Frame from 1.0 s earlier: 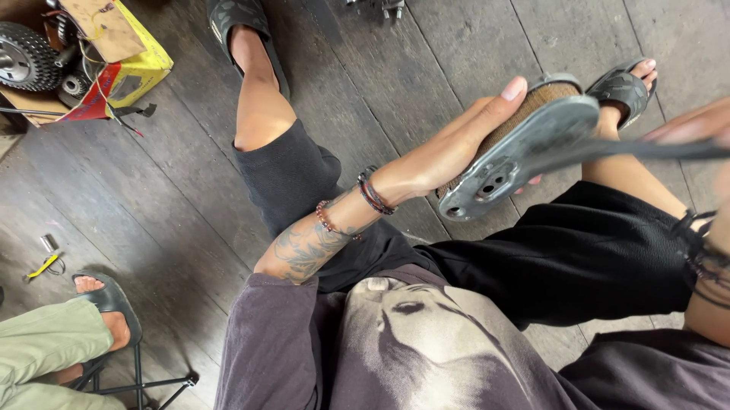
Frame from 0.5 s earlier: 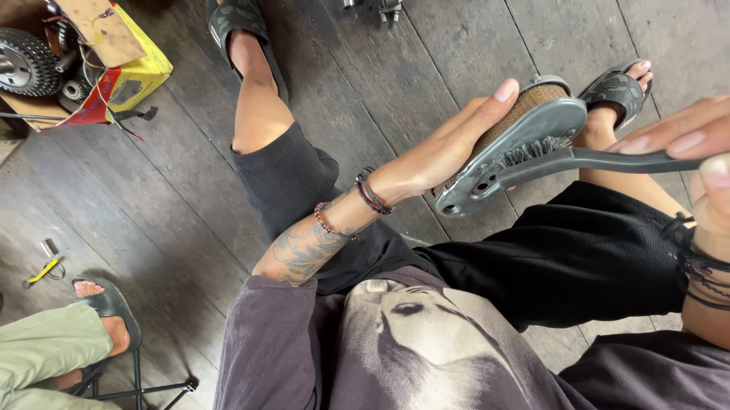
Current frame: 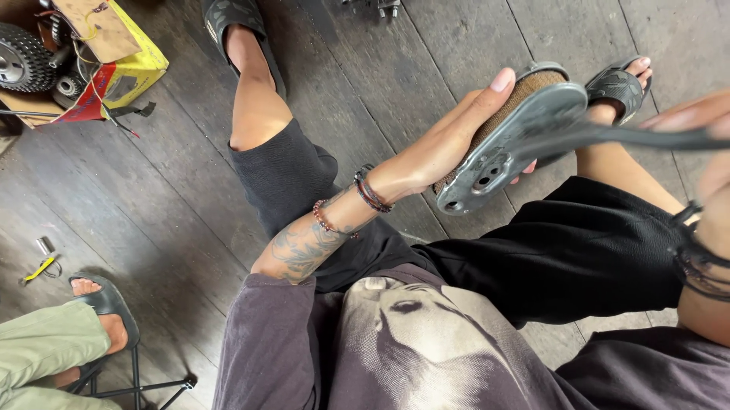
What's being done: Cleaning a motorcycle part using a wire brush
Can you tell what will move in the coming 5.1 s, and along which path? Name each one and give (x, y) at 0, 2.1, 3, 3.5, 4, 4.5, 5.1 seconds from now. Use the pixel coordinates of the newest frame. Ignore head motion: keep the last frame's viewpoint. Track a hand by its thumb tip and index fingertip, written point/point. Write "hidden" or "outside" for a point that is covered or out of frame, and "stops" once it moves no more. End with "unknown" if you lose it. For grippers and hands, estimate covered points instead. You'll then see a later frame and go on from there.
oval metal air filter: (511, 141) (508, 142) (487, 108) (485, 107) (486, 105) (493, 106) (495, 112)
gray-handled wire brush: (610, 136) (586, 163) hidden hidden (632, 112) (607, 93) (550, 143)
left hand: (508, 73)/(537, 157) (502, 70)/(524, 155) (456, 33)/(528, 108) (450, 31)/(528, 99) (450, 33)/(511, 52) (460, 38)/(513, 80) (468, 49)/(496, 94)
right hand: (647, 71)/(664, 55) (697, 165)/(672, 157) unknown

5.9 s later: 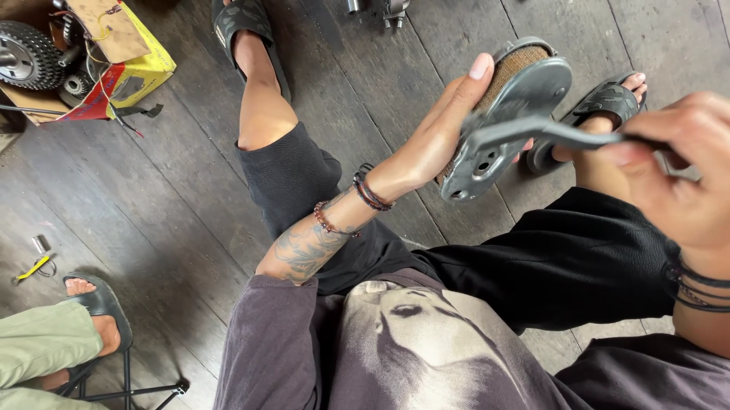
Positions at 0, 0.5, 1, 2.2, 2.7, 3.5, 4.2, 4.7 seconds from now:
oval metal air filter: (505, 121) (505, 123) (493, 131) (481, 130) stops
gray-handled wire brush: (565, 133) (543, 142) (510, 170) (546, 129) (540, 141) (545, 130) (521, 155) (523, 159)
left hand: (485, 59)/(529, 115) (484, 59)/(531, 124) (472, 69)/(532, 108) (460, 68)/(517, 109) (459, 66)/(517, 104) (452, 67)/(519, 99) (455, 69)/(517, 105) (452, 60)/(522, 89)
right hand: (598, 148)/(618, 137) (582, 153)/(600, 134) (549, 172)/(566, 153) (570, 152)/(596, 144) (568, 160)/(591, 145) (578, 154)/(596, 134) (559, 163)/(585, 151) (564, 164)/(586, 151)

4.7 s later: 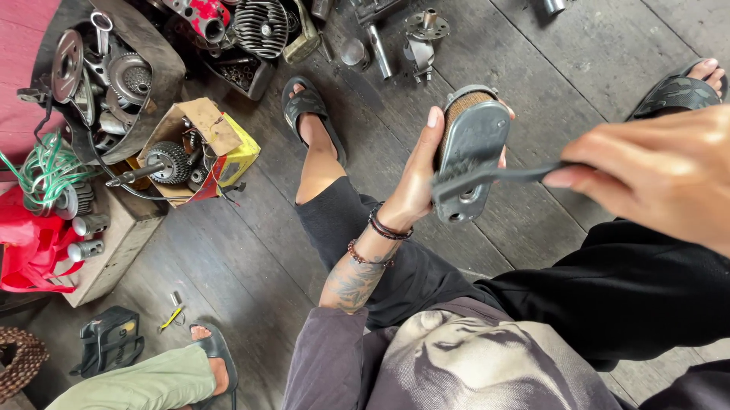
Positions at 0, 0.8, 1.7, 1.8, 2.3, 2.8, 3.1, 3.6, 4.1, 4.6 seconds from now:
gray-handled wire brush: (516, 174) (524, 168) (553, 148) (559, 142) (557, 144) (537, 165) (542, 160) (556, 140) (579, 122) (573, 134)
left hand: (434, 109)/(506, 117) (431, 106)/(498, 120) (422, 112)/(485, 101) (426, 111)/(486, 109) (436, 113)/(499, 125) (433, 116)/(491, 113) (438, 113)/(488, 107) (440, 114)/(505, 129) (441, 116)/(507, 141) (436, 117)/(502, 130)
right hand: (552, 172)/(575, 158) (562, 170)/(587, 158) (598, 152)/(616, 144) (599, 149)/(615, 140) (598, 147)/(609, 147) (577, 154)/(590, 147) (581, 146)/(602, 138) (611, 139)/(619, 140) (631, 125)/(640, 131) (619, 136)/(629, 139)

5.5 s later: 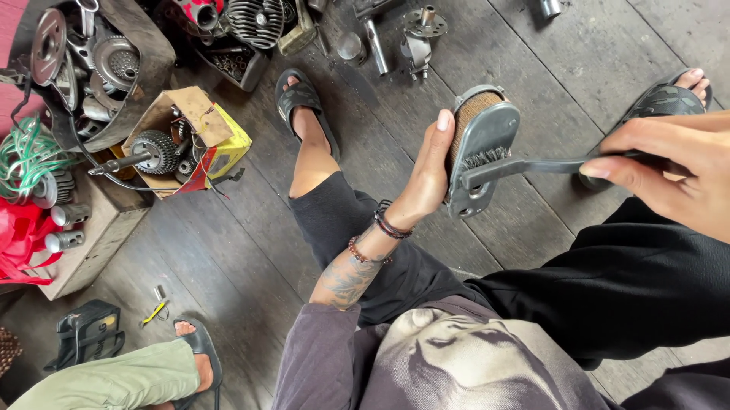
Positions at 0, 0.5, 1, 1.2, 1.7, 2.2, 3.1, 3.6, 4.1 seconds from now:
oval metal air filter: (482, 153) (477, 151) (476, 148) (480, 151) (486, 152) (494, 158) (499, 157) (493, 159) (491, 160)
gray-handled wire brush: (545, 165) (547, 150) (572, 126) (541, 166) (538, 173) (585, 128) (579, 142) (576, 160) (573, 155)
left hand: (443, 111)/(499, 136) (439, 109)/(496, 134) (441, 106)/(503, 132) (445, 109)/(502, 123) (456, 111)/(505, 104) (474, 116)/(512, 104) (480, 115)/(517, 103) (473, 115)/(518, 106) (473, 118)/(517, 108)
right hand: (590, 163)/(599, 160) (589, 151)/(599, 157) (599, 139)/(611, 144) (579, 153)/(593, 163) (578, 163)/(590, 164) (613, 113)/(653, 98) (613, 141)/(674, 113) (599, 160)/(637, 137) (590, 168)/(659, 131)

